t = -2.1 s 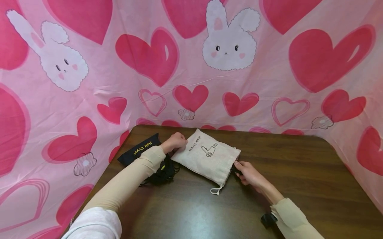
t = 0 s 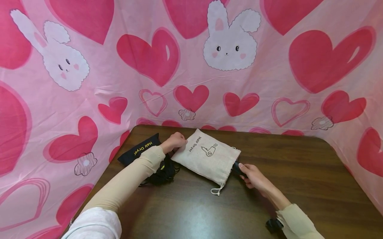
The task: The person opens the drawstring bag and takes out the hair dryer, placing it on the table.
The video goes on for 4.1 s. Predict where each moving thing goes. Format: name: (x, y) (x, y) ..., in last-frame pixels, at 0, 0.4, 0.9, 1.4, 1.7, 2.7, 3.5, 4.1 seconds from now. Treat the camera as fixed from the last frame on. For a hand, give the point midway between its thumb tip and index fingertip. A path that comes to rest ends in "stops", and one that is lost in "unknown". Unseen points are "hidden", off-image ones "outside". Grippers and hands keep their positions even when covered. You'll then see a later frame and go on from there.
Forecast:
right hand: (240, 171) (241, 171) (242, 171) (243, 171) (244, 171) (247, 171) (249, 172) (250, 173)

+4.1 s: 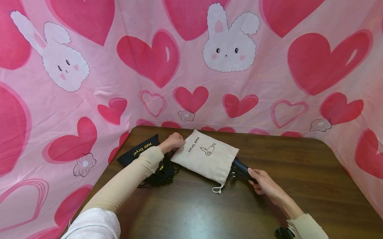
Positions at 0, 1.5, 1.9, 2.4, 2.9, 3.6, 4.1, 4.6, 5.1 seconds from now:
right hand: (248, 175) (252, 176) (253, 176) (255, 177) (256, 177) (259, 178) (260, 178) stops

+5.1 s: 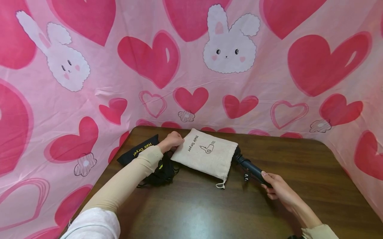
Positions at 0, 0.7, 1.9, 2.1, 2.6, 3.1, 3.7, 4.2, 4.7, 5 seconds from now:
dark blue hair dryer: (245, 163) (247, 162) (248, 159) (248, 158) (250, 157) (252, 157) (255, 157) (257, 157) (260, 157) (262, 158)
left hand: (181, 142) (181, 142) (181, 142) (181, 142) (179, 143) (178, 142) (181, 145) (182, 147) (187, 147) (194, 149)
right hand: (262, 178) (265, 178) (269, 177) (270, 177) (272, 177) (275, 177) (279, 178) (281, 178) (284, 179) (286, 180)

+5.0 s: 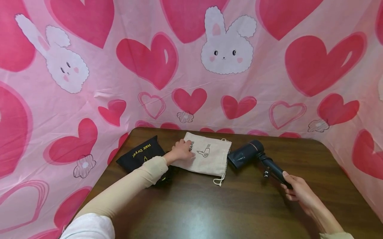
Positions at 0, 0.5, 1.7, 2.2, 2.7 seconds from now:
beige drawstring bag: (202, 155) (202, 154) (206, 156) (209, 157) (213, 158)
dark blue hair dryer: (260, 157) (263, 157) (272, 154) (276, 152) (280, 152)
left hand: (193, 150) (199, 158) (205, 164) (208, 165) (211, 166)
right hand: (284, 179) (287, 179) (293, 176) (296, 175) (300, 175)

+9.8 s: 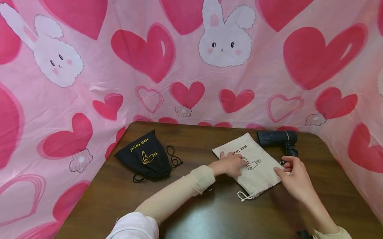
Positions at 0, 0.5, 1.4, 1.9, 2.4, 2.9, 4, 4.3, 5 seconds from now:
left hand: (246, 172) (238, 171) (189, 185) (172, 179) (155, 172) (145, 170) (145, 174) (142, 173) (147, 171)
right hand: (282, 164) (260, 163) (233, 173) (224, 175) (217, 171) (212, 168) (204, 165) stops

